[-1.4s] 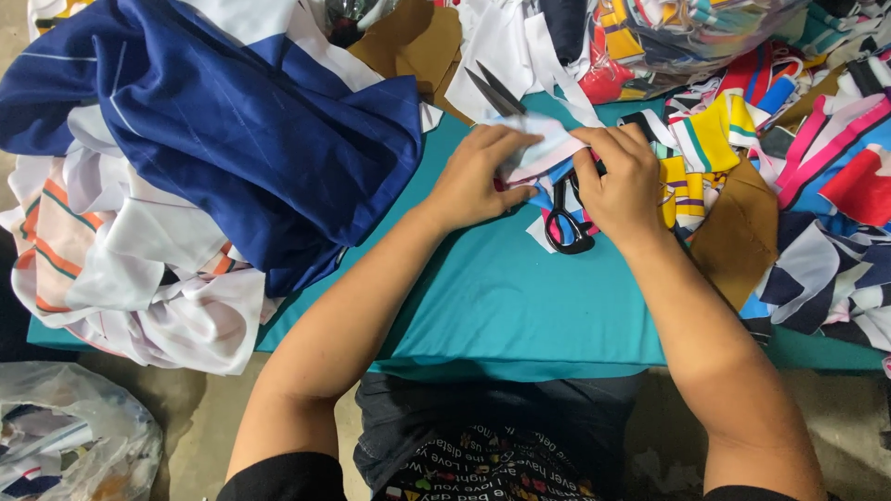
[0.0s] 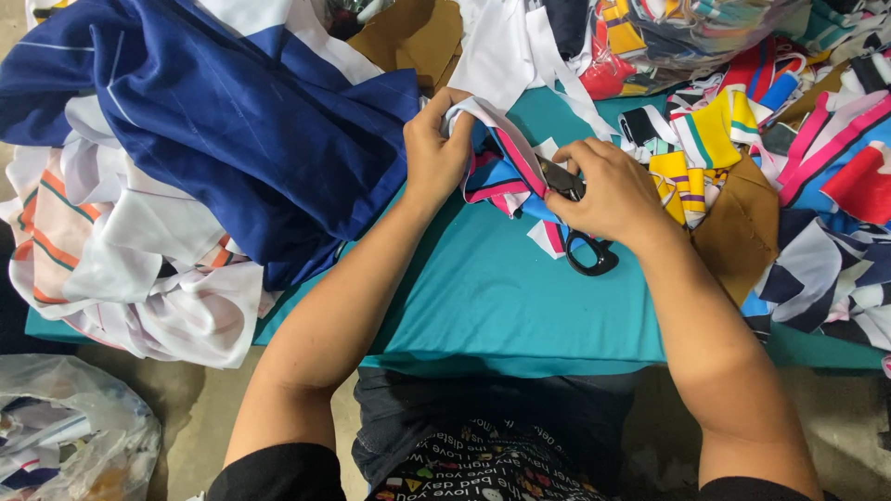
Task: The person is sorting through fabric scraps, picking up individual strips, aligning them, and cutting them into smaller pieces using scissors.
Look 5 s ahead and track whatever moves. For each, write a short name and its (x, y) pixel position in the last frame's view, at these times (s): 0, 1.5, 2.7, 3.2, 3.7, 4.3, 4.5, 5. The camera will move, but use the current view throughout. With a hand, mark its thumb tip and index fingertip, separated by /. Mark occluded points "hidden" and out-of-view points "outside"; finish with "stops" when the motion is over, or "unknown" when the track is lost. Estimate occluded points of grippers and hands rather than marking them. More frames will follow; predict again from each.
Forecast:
large black scissors: (560, 184) (614, 159) (606, 165) stops
blue fabric strip with pink stripes: (508, 160) (544, 205) (530, 175) (570, 157) (566, 168) (541, 182) (534, 196) (549, 177)
left hand: (468, 109)/(481, 109) (507, 185)/(513, 171) (477, 103)/(469, 114) (477, 130)/(486, 126) (464, 126)/(486, 114) (523, 145)/(514, 167) (533, 168)/(521, 174) (498, 143)/(510, 129)
right hand: (551, 191)/(559, 167) (602, 149)/(635, 159) (575, 178)/(566, 181) (713, 99)/(690, 113) (618, 133)/(671, 94) (548, 174)/(589, 101) (531, 184)/(535, 160) (621, 135)/(606, 127)

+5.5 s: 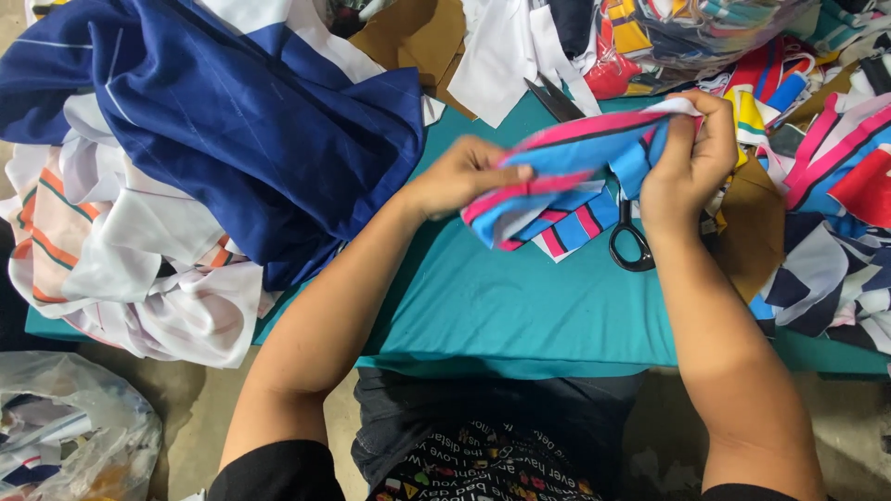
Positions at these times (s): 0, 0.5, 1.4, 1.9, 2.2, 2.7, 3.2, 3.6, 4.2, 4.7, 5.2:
blue fabric strip with pink stripes: (571, 170) (529, 180) (516, 167) (528, 168) (562, 174) (568, 170) (529, 175) (536, 174) (531, 139) (521, 133) (520, 136)
left hand: (529, 177)/(530, 183) (520, 178)/(539, 163) (495, 136)/(491, 112) (478, 104)/(474, 97) (517, 135)/(514, 161) (532, 161)/(545, 213) (489, 114)/(495, 82) (520, 142)/(537, 108) (525, 137)/(508, 65) (510, 125)/(501, 66) (506, 150)/(525, 107)
right hand: (684, 114)/(676, 103) (569, 175)/(544, 150) (536, 220)/(545, 209) (572, 256)/(540, 154) (567, 203)/(576, 103) (577, 174)/(590, 94) (541, 208)/(522, 146) (548, 197)/(531, 138) (551, 169)/(565, 91) (560, 166)/(564, 97) (558, 182)/(558, 118)

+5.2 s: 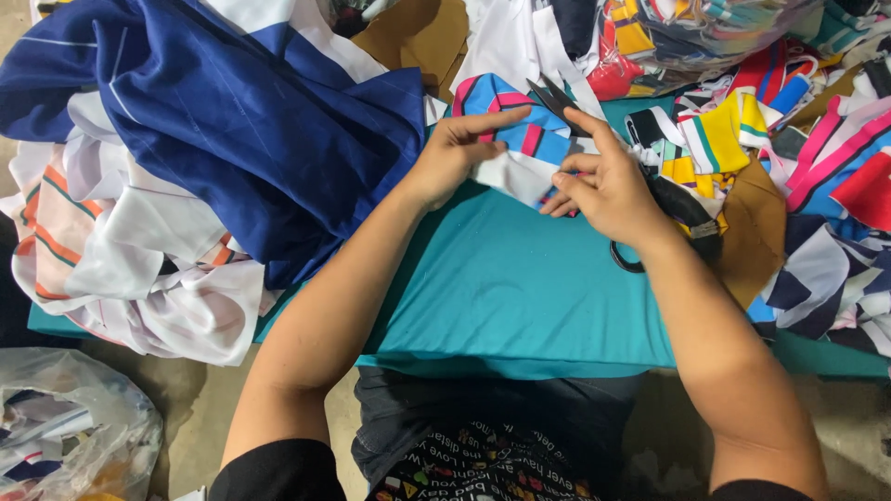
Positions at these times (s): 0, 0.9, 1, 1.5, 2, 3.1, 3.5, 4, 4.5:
large black scissors: (610, 164) (612, 160) (618, 161) (650, 152) (524, 174) (527, 175) (517, 186) (579, 93) (555, 105)
blue fabric strip with pink stripes: (521, 136) (525, 141) (527, 140) (528, 140) (509, 112) (535, 132) (533, 133) (514, 131) (507, 130)
left hand: (506, 150)/(525, 108) (491, 126)/(519, 106) (489, 127)/(518, 108) (494, 133)/(521, 120) (513, 120)/(517, 148) (513, 109)/(504, 160) (499, 102)/(521, 134) (481, 118)/(491, 81) (465, 112)/(476, 78)
right hand: (558, 182)/(558, 118) (603, 161)/(616, 139) (608, 162)/(623, 147) (600, 150)/(648, 147) (511, 182)/(532, 153) (542, 266)/(567, 195) (535, 273)/(538, 217) (542, 168)/(578, 108) (539, 185)/(572, 136)

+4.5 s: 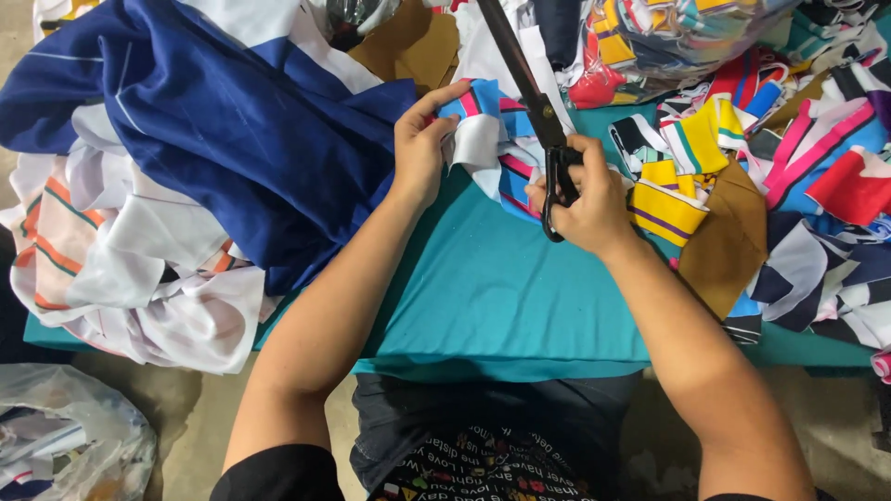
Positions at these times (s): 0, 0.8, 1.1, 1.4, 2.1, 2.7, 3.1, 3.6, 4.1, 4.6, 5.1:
large black scissors: (543, 111) (567, 103) (498, 121) (582, 77) (574, 88) (587, 80) (583, 92) (580, 91) (596, 110) (555, 249) (535, 279)
blue fabric strip with pink stripes: (498, 136) (504, 136) (488, 125) (500, 126) (507, 119) (507, 128) (506, 118) (509, 118) (514, 117) (528, 120) (529, 117)
left hand: (457, 121)/(467, 88) (461, 115)/(471, 86) (431, 97)/(414, 59) (473, 166)/(485, 114) (476, 158)/(473, 122) (496, 172)/(533, 155) (511, 161)/(523, 128) (490, 147)/(513, 128) (493, 136)/(508, 108) (501, 137)/(505, 112) (502, 147)/(508, 106)
right hand: (530, 188)/(561, 141) (541, 176)/(578, 127) (511, 191)/(531, 141) (556, 148)/(593, 102) (548, 159)/(583, 119) (559, 150)/(600, 113) (547, 162)/(592, 126) (546, 160)/(590, 125) (560, 174)/(588, 140) (586, 309)/(541, 263) (562, 344)/(524, 296)

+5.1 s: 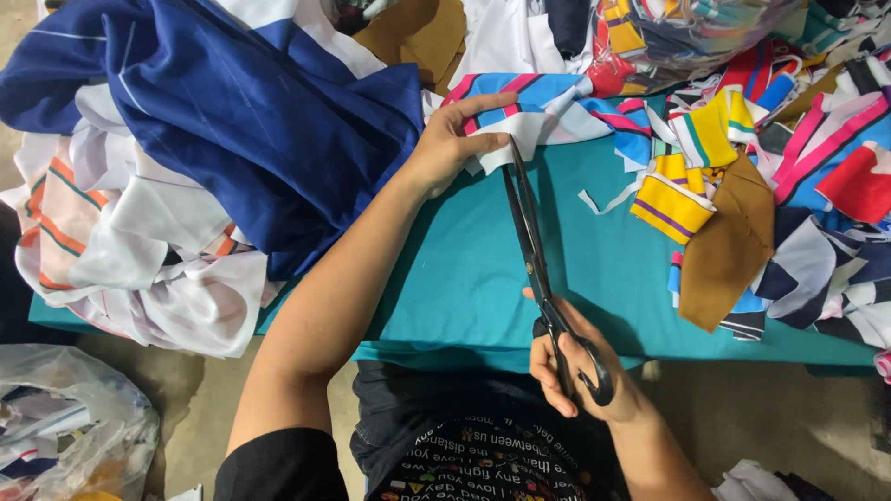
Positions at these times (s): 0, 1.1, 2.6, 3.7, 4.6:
large black scissors: (537, 271) (531, 250) stops
left hand: (508, 138)/(515, 98) (512, 165)/(523, 101) (520, 183)/(527, 99) (517, 159)/(526, 103) (523, 177)/(530, 99)
right hand: (563, 336)/(527, 288) (527, 319)/(513, 273) (526, 315)/(517, 273) (523, 317)/(516, 273) (530, 314)/(516, 272)

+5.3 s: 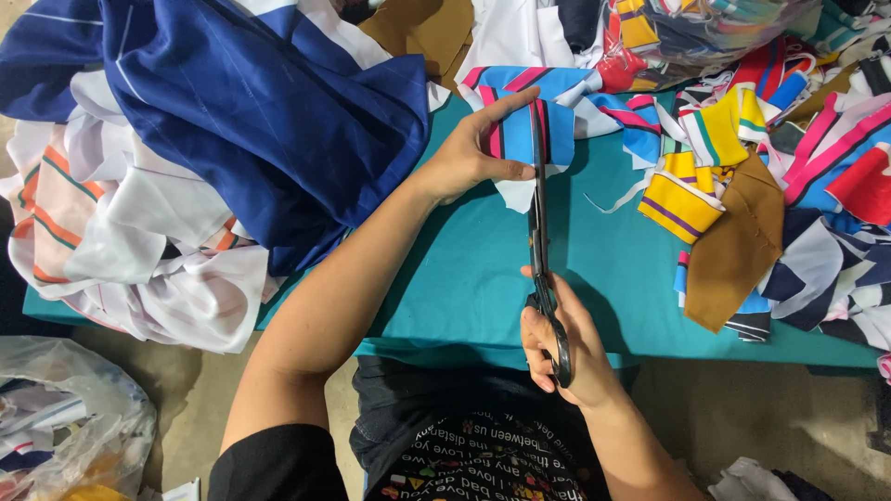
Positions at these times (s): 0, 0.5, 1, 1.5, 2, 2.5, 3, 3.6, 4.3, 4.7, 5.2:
left hand: (533, 175)/(538, 93) (531, 157)/(538, 90) (527, 150)/(536, 97) (528, 166)/(536, 90) (529, 172)/(536, 88) (525, 140)/(535, 87) (528, 167)/(539, 91) (530, 165)/(539, 89) (528, 161)/(540, 90) (529, 165)/(541, 90) (524, 149)/(533, 90)

